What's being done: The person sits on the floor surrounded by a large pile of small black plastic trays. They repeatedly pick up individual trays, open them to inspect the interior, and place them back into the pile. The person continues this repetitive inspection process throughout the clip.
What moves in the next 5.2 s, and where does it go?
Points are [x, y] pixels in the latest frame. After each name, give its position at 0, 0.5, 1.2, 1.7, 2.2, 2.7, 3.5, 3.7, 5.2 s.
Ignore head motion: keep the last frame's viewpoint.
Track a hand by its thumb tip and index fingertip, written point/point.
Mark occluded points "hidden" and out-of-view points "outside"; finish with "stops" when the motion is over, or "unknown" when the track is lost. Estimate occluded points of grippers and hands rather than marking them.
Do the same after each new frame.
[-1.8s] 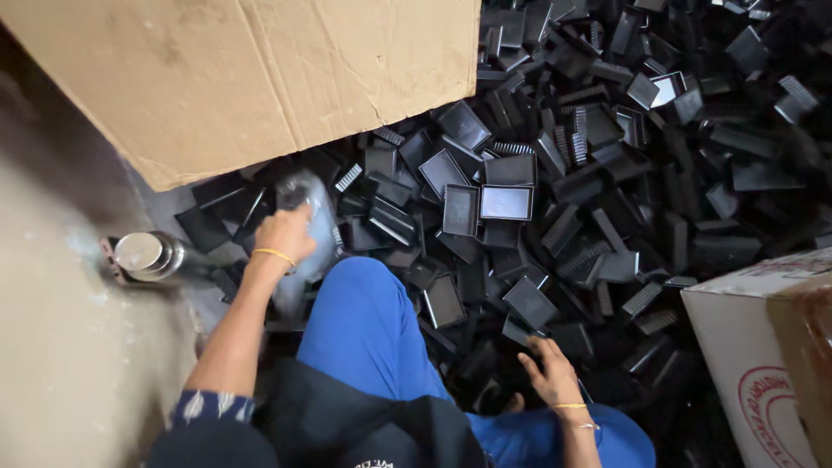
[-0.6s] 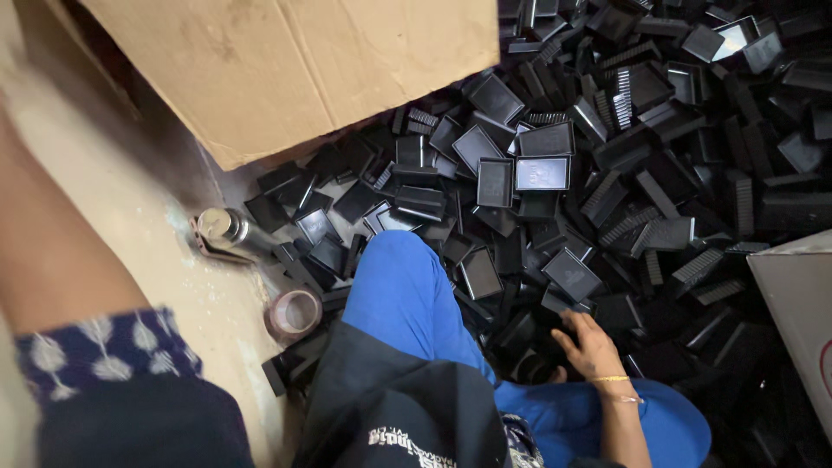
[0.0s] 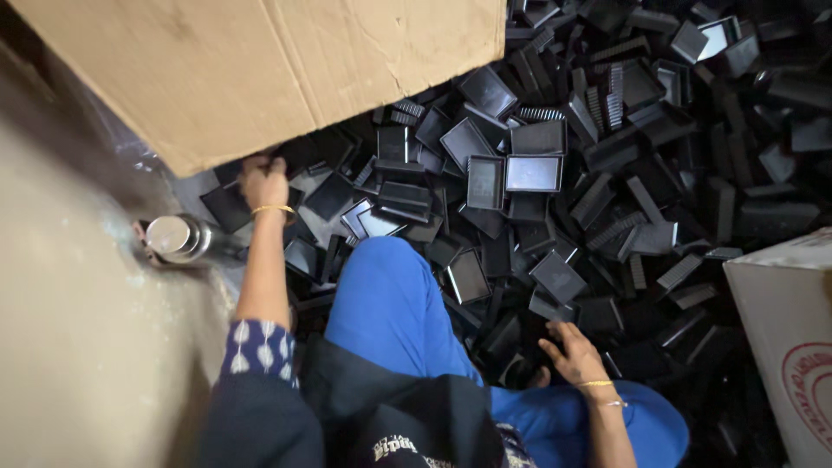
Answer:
black plastic tray: hidden hidden hidden hidden [534, 303] [524, 302] [524, 338] [532, 347] [574, 362]
left hand: [281, 149]/[262, 147] [347, 176]/[302, 158] [475, 204]/[429, 161] [590, 326]/[612, 303] [517, 307]/[543, 285] [523, 292]/[534, 281] [505, 349]/[538, 342] [527, 372]/[542, 361] [541, 389]/[574, 382]
right hand: [543, 341]/[550, 326] [537, 346]/[544, 329] [539, 319]/[549, 300] [548, 329]/[586, 311] [536, 326]/[545, 316] [491, 315]/[517, 296] [543, 341]/[538, 326] [551, 351]/[529, 333] [612, 375]/[605, 329]

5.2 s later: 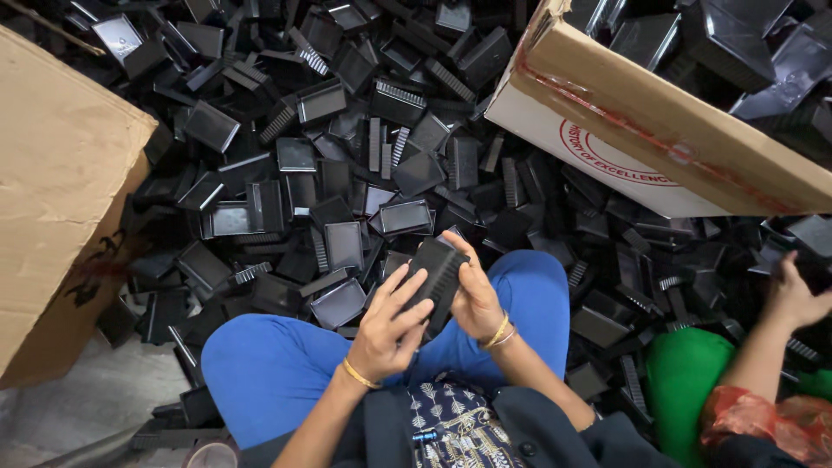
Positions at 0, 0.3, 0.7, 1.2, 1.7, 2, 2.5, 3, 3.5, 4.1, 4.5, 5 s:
black plastic tray: [432, 282] [426, 275] [438, 287] [525, 193] hidden hidden hidden hidden hidden hidden hidden hidden
black plastic tray: hidden hidden hidden hidden hidden [415, 226] [459, 245] [404, 302] [401, 290] [407, 284] hidden hidden
left hand: [423, 324]/[427, 302] [420, 323]/[424, 305] [440, 344]/[438, 318] [392, 303]/[375, 267] [348, 240]/[327, 225] [372, 245]/[350, 216] [305, 246]/[291, 234] [397, 273]/[386, 261] [408, 313]/[387, 273] [400, 307]/[389, 279] [332, 248]/[313, 241] [315, 274]/[308, 272]
right hand: [465, 265]/[447, 233] [464, 268]/[447, 226] [464, 275]/[439, 239] [549, 203]/[557, 183] [412, 238]/[410, 214] [428, 250]/[427, 221] [460, 267]/[476, 208] [409, 294]/[395, 254] [421, 298]/[415, 237] [422, 291]/[418, 257] [570, 109]/[613, 82] [390, 261]/[380, 251]

